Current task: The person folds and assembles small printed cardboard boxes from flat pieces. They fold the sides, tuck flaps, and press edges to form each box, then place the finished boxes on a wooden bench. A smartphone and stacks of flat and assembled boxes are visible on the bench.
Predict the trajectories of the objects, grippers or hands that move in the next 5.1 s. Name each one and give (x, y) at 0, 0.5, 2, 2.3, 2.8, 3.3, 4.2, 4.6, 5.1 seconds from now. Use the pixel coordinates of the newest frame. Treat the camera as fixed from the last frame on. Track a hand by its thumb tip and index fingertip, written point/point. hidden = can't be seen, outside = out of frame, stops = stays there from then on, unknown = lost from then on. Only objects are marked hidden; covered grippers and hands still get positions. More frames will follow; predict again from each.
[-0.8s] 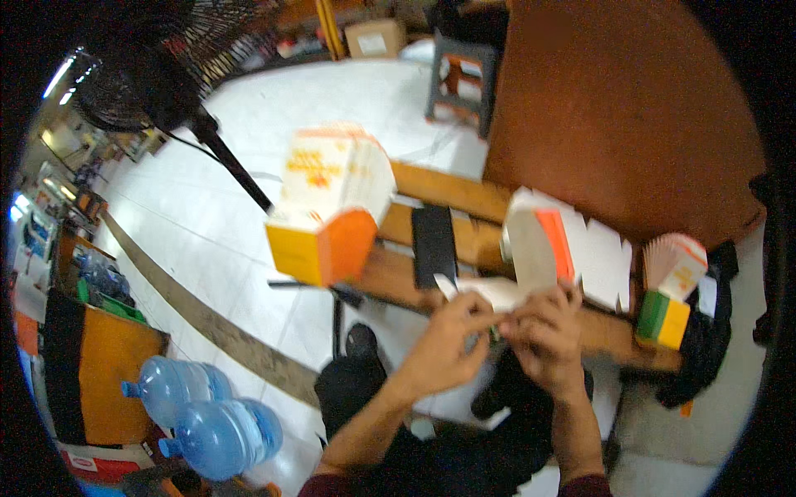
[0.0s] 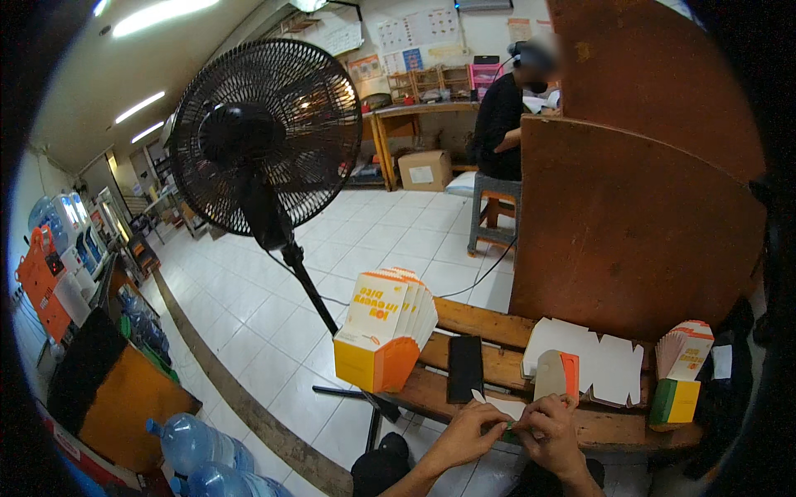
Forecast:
orange, green and white cardboard box: (537, 395) (535, 398) (505, 426) (507, 432) (503, 408) (495, 407) (502, 412) (511, 441) (510, 451)
left hand: (502, 427)/(507, 421) (501, 432)/(509, 423) (496, 410)/(493, 406) (499, 408)/(500, 402) (512, 414)/(511, 394) (510, 415)/(510, 395) (494, 402)/(499, 396) (454, 386)/(466, 377) (494, 403)/(501, 415)
right hand: (518, 435)/(521, 431) (519, 433)/(524, 421) (536, 411)/(538, 411) (539, 409)/(541, 406) (518, 411)/(522, 412) (514, 413)/(520, 413) (500, 417)/(520, 381) (526, 404)/(523, 409) (537, 391)/(521, 403)

